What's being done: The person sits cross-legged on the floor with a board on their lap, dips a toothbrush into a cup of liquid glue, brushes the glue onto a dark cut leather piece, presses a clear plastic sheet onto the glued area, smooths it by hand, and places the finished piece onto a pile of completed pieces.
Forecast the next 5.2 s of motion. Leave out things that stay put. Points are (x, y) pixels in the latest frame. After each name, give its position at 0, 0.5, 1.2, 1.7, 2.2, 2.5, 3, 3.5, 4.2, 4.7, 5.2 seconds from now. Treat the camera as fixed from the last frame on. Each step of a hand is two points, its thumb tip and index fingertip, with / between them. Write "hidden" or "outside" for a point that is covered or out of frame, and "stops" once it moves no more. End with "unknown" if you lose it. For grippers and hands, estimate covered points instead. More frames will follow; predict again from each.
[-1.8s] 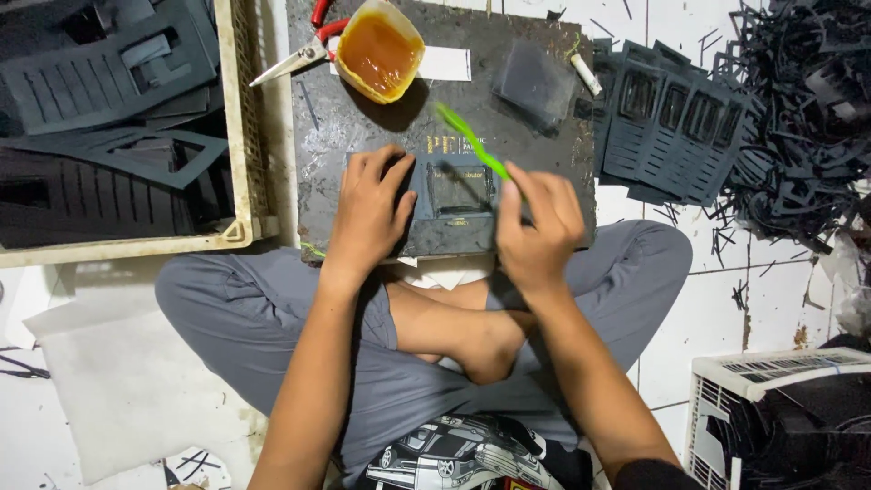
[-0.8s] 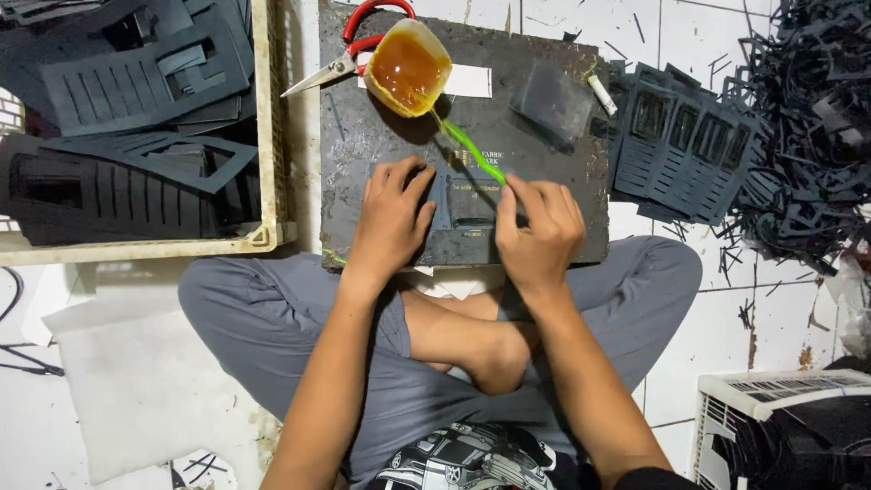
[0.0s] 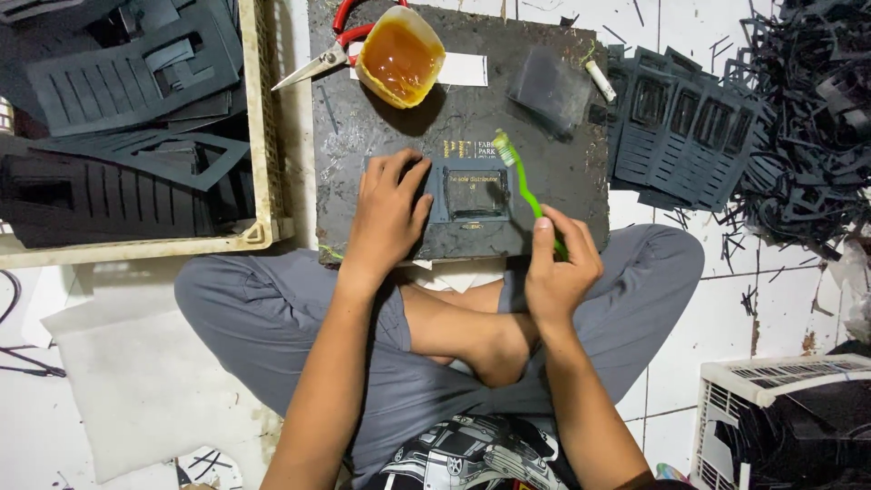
green toothbrush: (527, 195) (487, 203) (514, 210) (511, 209) (584, 214) stops
clear plastic sheet: hidden hidden hidden hidden hidden hidden hidden (560, 164) (481, 192) stops
left hand: (428, 198)/(430, 163) (430, 198)/(431, 164) (429, 198)/(431, 161) (427, 198)/(429, 162) (428, 194)/(431, 161) (428, 193)/(434, 163) (427, 186)/(436, 159) (431, 187)/(443, 170) (453, 215)/(446, 228) (449, 214)/(437, 228) (448, 216)/(435, 235)
right hand: (542, 220)/(539, 209) (503, 224)/(501, 215) (526, 231)/(526, 221) (523, 229)/(520, 219) (589, 233)/(592, 224) (590, 219)/(591, 208) (537, 152)/(553, 128) (589, 158)/(590, 148) (513, 211)/(516, 225) stops

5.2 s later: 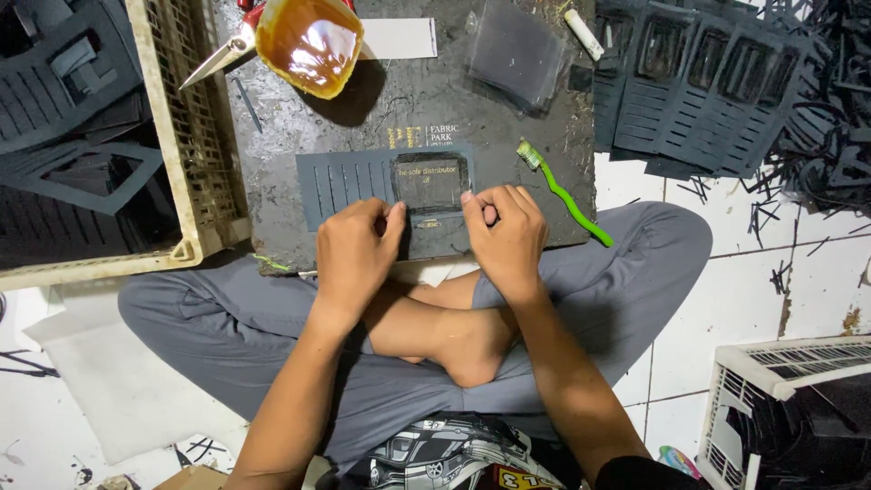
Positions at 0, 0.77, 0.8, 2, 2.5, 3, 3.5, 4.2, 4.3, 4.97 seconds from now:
left hand: (398, 207)/(386, 228) (400, 209)/(382, 231) (399, 208)/(382, 231) (370, 190)/(394, 166) (372, 185)/(398, 165) (387, 199)/(393, 162) (386, 197)/(394, 160) (436, 167)/(457, 156) stops
right hand: (465, 194)/(480, 215) (465, 196)/(482, 217) (466, 196)/(481, 217) (451, 188)/(447, 160) (416, 230)/(396, 213) (462, 235)/(446, 215) (475, 225)/(463, 205) (483, 212)/(461, 189) (481, 224)/(461, 201) (478, 214)/(459, 185)

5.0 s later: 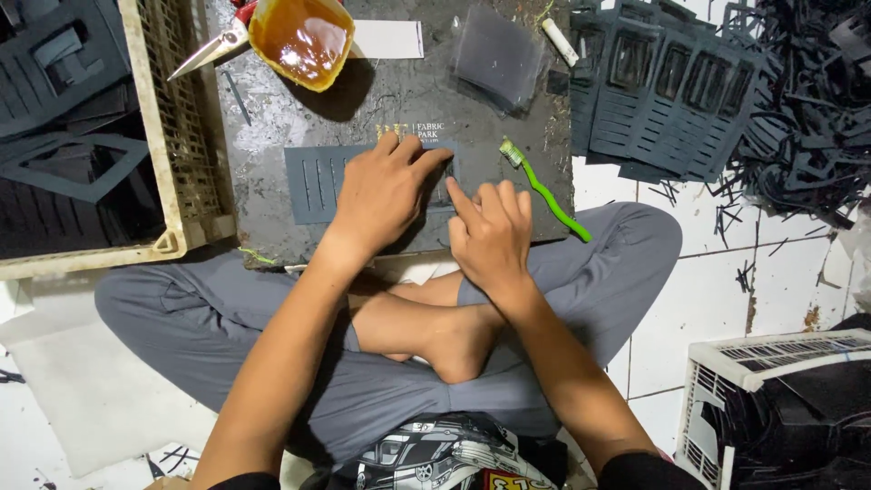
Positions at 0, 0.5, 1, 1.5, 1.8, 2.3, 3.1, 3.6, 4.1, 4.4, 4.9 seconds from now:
left hand: (426, 166)/(443, 156) (420, 174)/(434, 159) (417, 175)/(431, 155) (417, 178)/(425, 159) (419, 178)/(426, 156) (416, 177)/(426, 156) (361, 176)/(373, 159) (341, 159)/(352, 134) (337, 157)/(345, 146) stops
right hand: (464, 212)/(445, 184) (468, 186)/(450, 168) (464, 183)/(444, 172) (471, 191)/(449, 184) (479, 181)/(454, 171) (473, 172)/(448, 158) (449, 172)/(429, 155) (426, 167)/(407, 156) (401, 177)/(384, 161) (399, 173)/(382, 157) (399, 194)/(379, 188)

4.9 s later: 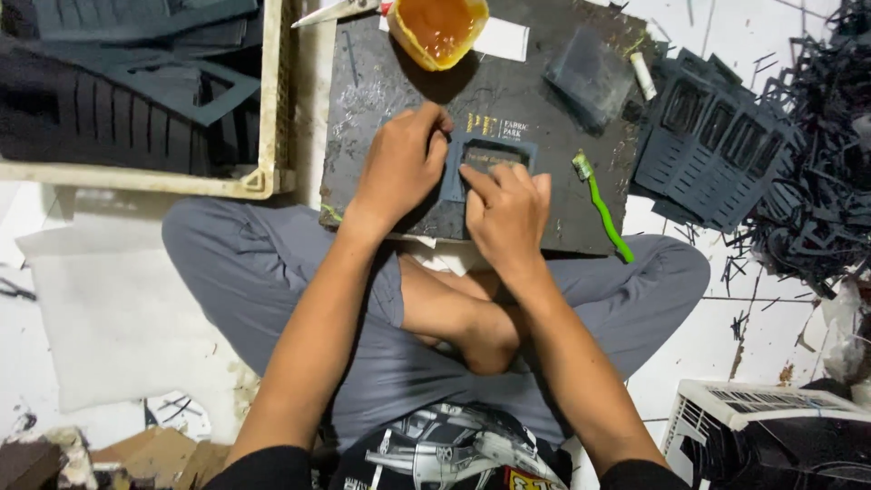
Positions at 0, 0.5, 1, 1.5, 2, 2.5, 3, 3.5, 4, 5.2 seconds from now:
dark slotted leather piece with window: (450, 169) (450, 169) (450, 169) (485, 202) (532, 276) (500, 276) (521, 312) (537, 329) (516, 317) (476, 307)
clear plastic sheet: (490, 165) (490, 165) (490, 165) (508, 172) (530, 242) (503, 261) (514, 298) (526, 311) (510, 305) (474, 293)
left hand: (437, 138)/(442, 134) (439, 143)/(447, 133) (454, 150)/(456, 124) (472, 200)/(460, 192) (503, 264)/(506, 240) (503, 261)/(521, 256) (516, 284)/(532, 278) (562, 310)/(563, 331) (533, 303)/(550, 302) (475, 280)/(494, 256)
right hand: (477, 186)/(459, 177) (470, 225)/(456, 203) (524, 233)/(512, 207) (519, 281)/(521, 251) (564, 307)/(568, 293) (563, 330)/(570, 298) (586, 295)/(603, 272) (585, 295)/(584, 286) (649, 283)/(626, 291) (530, 323)/(563, 250)

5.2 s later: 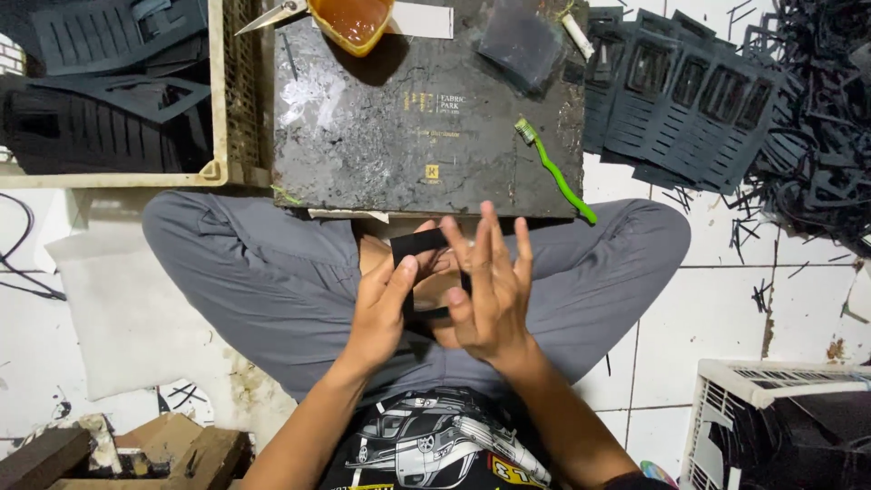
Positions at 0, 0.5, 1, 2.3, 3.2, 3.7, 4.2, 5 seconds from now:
dark slotted leather piece with window: (429, 289) (410, 278) (403, 285) (411, 288) (411, 293) stops
clear plastic sheet: (434, 278) (421, 267) (412, 272) (414, 282) (420, 286) (411, 285) stops
left hand: (412, 257)/(436, 235) (390, 255)/(418, 233) (374, 259)/(399, 242) (392, 259)/(420, 255) (395, 267)/(427, 263) (381, 256)/(412, 263) (394, 256)/(423, 260) (387, 257)/(423, 257)
right hand: (456, 291)/(481, 217) (462, 230)/(490, 187) (472, 191)/(494, 159) (428, 289)/(411, 240) (443, 291)/(432, 239) (444, 292)/(439, 224) (443, 302)/(427, 259) (504, 328)/(459, 280)

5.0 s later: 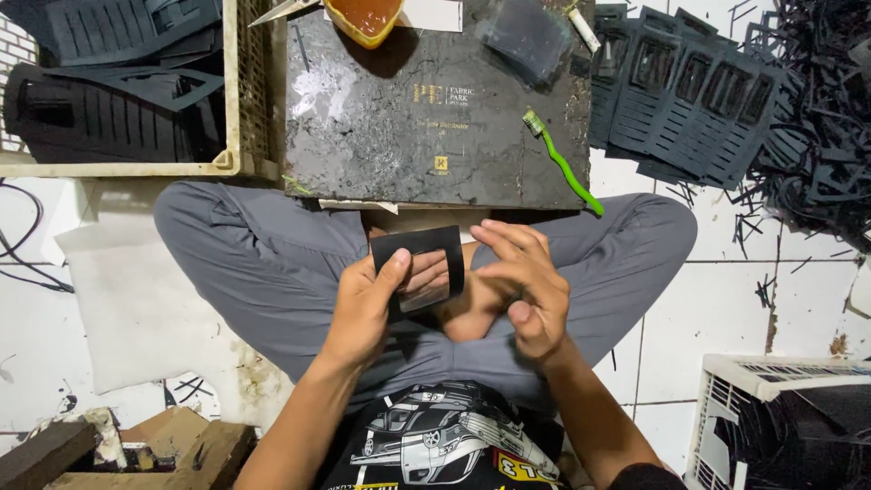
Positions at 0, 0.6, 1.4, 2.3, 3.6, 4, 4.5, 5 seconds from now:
dark slotted leather piece with window: (416, 286) (428, 299) (438, 288) (419, 289) (437, 244) (517, 270) (784, 125) outside
clear plastic sheet: (423, 279) (432, 289) (446, 285) (433, 293) (424, 215) (500, 224) (794, 74) hidden
left hand: (399, 249)/(434, 250) (408, 259)/(432, 255) (432, 269)/(453, 274) (416, 278)/(441, 275) (390, 200)/(397, 160) (431, 205)/(437, 177) (369, 181)/(370, 158) (360, 188)/(358, 163)
right hand: (517, 314)/(471, 271) (489, 348)/(477, 296) (452, 315)/(490, 210) (426, 204)/(465, 133) (485, 292)/(496, 246) (579, 325)/(607, 278) (823, 146)/outside (863, 118)/outside

